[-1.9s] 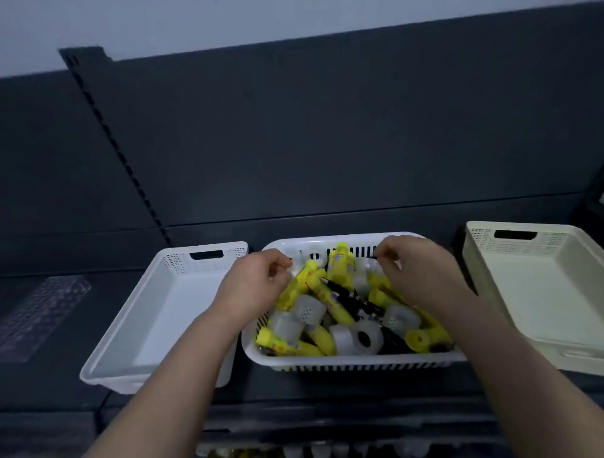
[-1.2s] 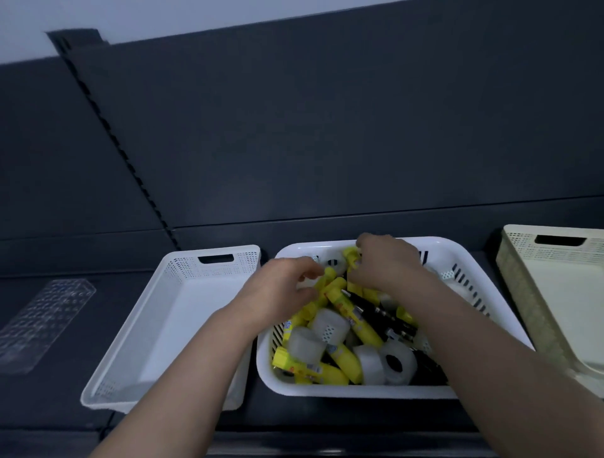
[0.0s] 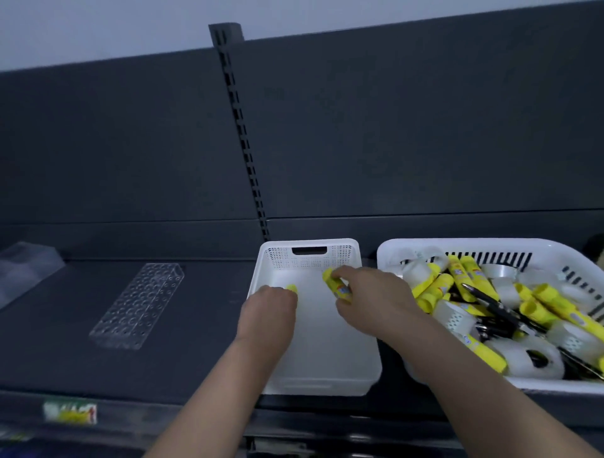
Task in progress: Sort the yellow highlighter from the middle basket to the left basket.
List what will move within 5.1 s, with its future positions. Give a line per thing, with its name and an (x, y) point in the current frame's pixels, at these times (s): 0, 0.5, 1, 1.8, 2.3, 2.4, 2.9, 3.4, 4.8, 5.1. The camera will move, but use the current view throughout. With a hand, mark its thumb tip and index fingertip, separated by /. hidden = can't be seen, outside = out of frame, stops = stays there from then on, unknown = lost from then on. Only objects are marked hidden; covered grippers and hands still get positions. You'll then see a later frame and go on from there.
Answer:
yellow glue stick: (292, 290) (281, 301) (270, 311) stops
yellow glue stick: (336, 284) (310, 309) stops
yellow glue stick: hidden hidden (429, 284) (436, 254) (411, 252) (410, 250) (308, 294) (315, 322) stops
yellow glue stick: hidden hidden (463, 277) (463, 277) (460, 258) (459, 254) (375, 272) (327, 292) (370, 316) (370, 316)
left hand: (281, 306)/(287, 305) (285, 287)/(295, 276) (389, 279)/(396, 269) (431, 266)/(421, 264) (411, 260)/(402, 256) (407, 260)/(399, 258) (306, 294)/(296, 287) (284, 280)/(290, 275) outside outside
right hand: (341, 295)/(334, 277) (326, 288)/(323, 281) (494, 283)/(484, 272) (519, 267)/(500, 261) (447, 273)/(462, 265) (455, 266)/(470, 251) (374, 276)/(366, 250) (332, 301)/(333, 291) outside outside

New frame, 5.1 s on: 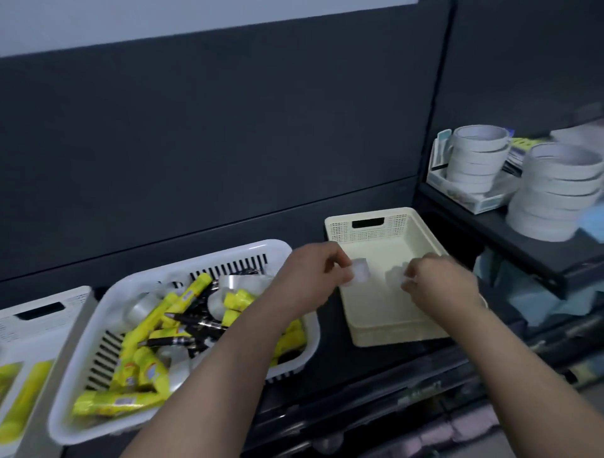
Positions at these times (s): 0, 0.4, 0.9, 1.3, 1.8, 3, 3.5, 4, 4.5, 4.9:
clear tape roll: (358, 271) (363, 278) (369, 286) (373, 292) (373, 292) (373, 292) (373, 292) (373, 292) (373, 292) hidden
clear tape roll: (404, 277) (409, 289) stops
clear tape roll: hidden hidden hidden (223, 284) (221, 283) (361, 258) (364, 257) stops
clear tape roll: hidden hidden hidden (245, 283) (264, 267) (391, 243) stops
clear tape roll: hidden hidden hidden hidden hidden (233, 282) (233, 282) (233, 282) (236, 282) (241, 253)
clear tape roll: hidden hidden hidden hidden hidden hidden hidden hidden (262, 277) (289, 257)
left hand: (351, 268)/(350, 267) (373, 272)/(373, 270) (227, 273)/(233, 274) (188, 296)/(189, 293) (219, 290)/(204, 296) (349, 243)/(349, 236) (309, 242)/(315, 237) (219, 277)/(222, 270) (213, 275)/(223, 267) (233, 254)/(231, 252)
right hand: (406, 277)/(408, 272) (415, 259)/(411, 249) (306, 266)/(298, 262) (248, 281)/(247, 279) (262, 264)/(261, 248) (406, 259)/(399, 250) (360, 261)/(351, 251) (285, 282)/(273, 273) (270, 276)/(256, 259) (298, 262)/(288, 240)

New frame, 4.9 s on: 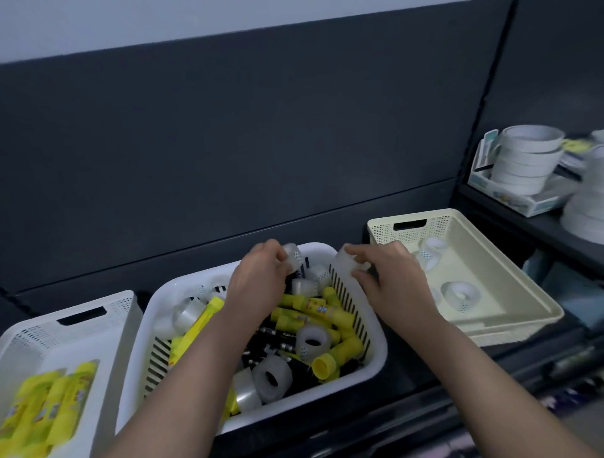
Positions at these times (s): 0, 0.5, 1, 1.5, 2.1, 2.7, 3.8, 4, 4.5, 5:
clear tape roll: (291, 257) (413, 259) hidden hidden hidden hidden hidden hidden hidden hidden
clear tape roll: (347, 262) (461, 277) hidden hidden hidden hidden hidden hidden hidden hidden
yellow glue stick: (316, 308) (316, 308) (316, 308) (316, 308) (330, 273) (355, 288) (67, 373) (58, 379) (98, 393) (98, 393)
yellow glue stick: (336, 357) (336, 357) (336, 357) (336, 357) (336, 357) (329, 366) (26, 396) (37, 396) hidden hidden
left hand: (285, 259)/(282, 257) (413, 262)/(410, 258) (403, 262)/(414, 259) (276, 310)/(282, 301) (306, 309)/(307, 306) (357, 346)/(338, 338) (5, 407)/outside (18, 405)/(20, 396) (85, 365)/(99, 352) (182, 315)/(178, 313)
right hand: (358, 267)/(346, 244) (466, 273)/(447, 260) (439, 267)/(424, 257) (347, 301)/(331, 291) (340, 282)/(338, 278) (360, 294)/(350, 277) (63, 391)/(67, 362) (58, 390)/(67, 376) (141, 366)/(139, 357) (248, 329)/(240, 322)

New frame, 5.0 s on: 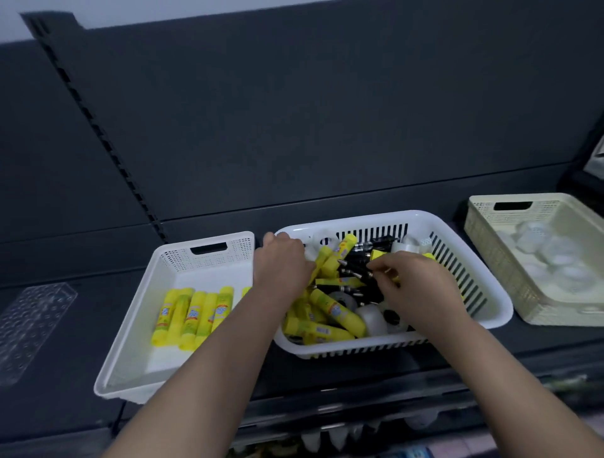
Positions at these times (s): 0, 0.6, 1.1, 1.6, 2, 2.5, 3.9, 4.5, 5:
clear tape roll: (311, 251) (347, 241) (355, 256) (471, 238) (541, 241) hidden hidden hidden hidden
clear tape roll: (394, 317) (394, 317) (395, 287) (525, 250) (571, 267) hidden hidden hidden hidden
clear tape roll: hidden hidden hidden hidden hidden (442, 295) (514, 246) outside hidden
left hand: (306, 255)/(297, 254) (347, 252)/(343, 238) (355, 267)/(352, 254) (471, 252)/(467, 237) (548, 256)/(544, 247) (481, 234)/(479, 235) (462, 251)/(470, 243) (564, 246)/(557, 240) (466, 234)/(467, 234)
right hand: (378, 270)/(368, 264) (384, 286)/(396, 286) (396, 269)/(396, 271) (537, 233)/(530, 233) (583, 263)/(569, 258) (535, 238)/(515, 234) (529, 252)/(516, 228) outside (519, 246)/(499, 242)

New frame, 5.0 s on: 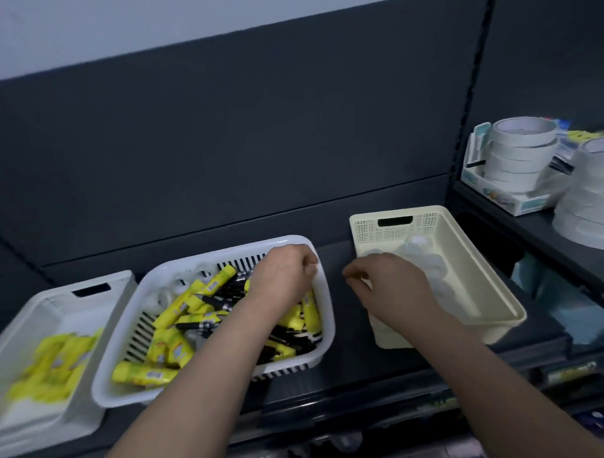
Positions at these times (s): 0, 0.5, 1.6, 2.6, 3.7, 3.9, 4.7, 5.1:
yellow glue stick: hidden (271, 315) (102, 293) hidden hidden hidden hidden hidden
yellow glue stick: hidden (279, 307) (139, 291) (78, 367) hidden hidden hidden hidden
yellow glue stick: hidden hidden (170, 357) hidden (153, 362) (79, 302) outside hidden
yellow glue stick: hidden hidden hidden hidden (175, 307) (132, 307) (62, 351) hidden
left hand: (310, 262)/(316, 260) (256, 307)/(267, 291) (88, 302)/(82, 296) (62, 317)/(74, 308) (146, 362)/(145, 352) (76, 308)/(72, 308) outside/(20, 332) (71, 312)/(87, 303)
right hand: (350, 272)/(339, 268) (299, 291)/(290, 283) (146, 299)/(142, 280) (92, 319)/(97, 312) (175, 317)/(179, 295) (127, 314)/(134, 285) (51, 341)/(69, 332) (113, 307)/(123, 299)

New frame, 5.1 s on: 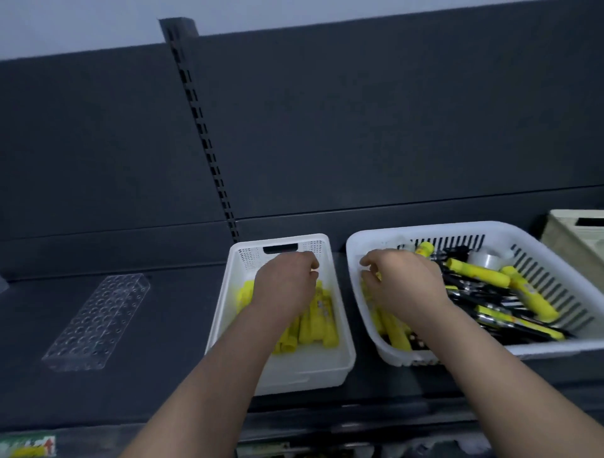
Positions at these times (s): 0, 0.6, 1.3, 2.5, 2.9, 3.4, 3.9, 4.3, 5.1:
yellow glue stick: (424, 250) (420, 254) (411, 246) (259, 299) hidden hidden hidden hidden hidden
yellow glue stick: (478, 273) (458, 271) (435, 272) (302, 293) hidden hidden hidden hidden hidden
yellow glue stick: hidden (510, 322) (510, 322) (510, 322) (510, 322) (510, 322) (510, 322) (515, 325) (500, 282)
yellow glue stick: (356, 278) (356, 278) (356, 278) (356, 278) (356, 278) (461, 259) hidden hidden (512, 252)
left hand: (313, 263)/(316, 258) (428, 252)/(412, 262) (421, 254)/(413, 254) (248, 287)/(253, 279) (281, 272)/(284, 260) (400, 266)/(401, 256) (438, 270)/(435, 260) (435, 266)/(434, 259) (415, 279)/(424, 272)
right hand: (366, 264)/(360, 258) (497, 261)/(486, 256) (483, 269)/(469, 264) (295, 290)/(301, 284) (339, 271)/(335, 270) (492, 279)/(474, 274) (529, 286)/(511, 283) (516, 317)/(510, 313) (505, 281)/(507, 277)

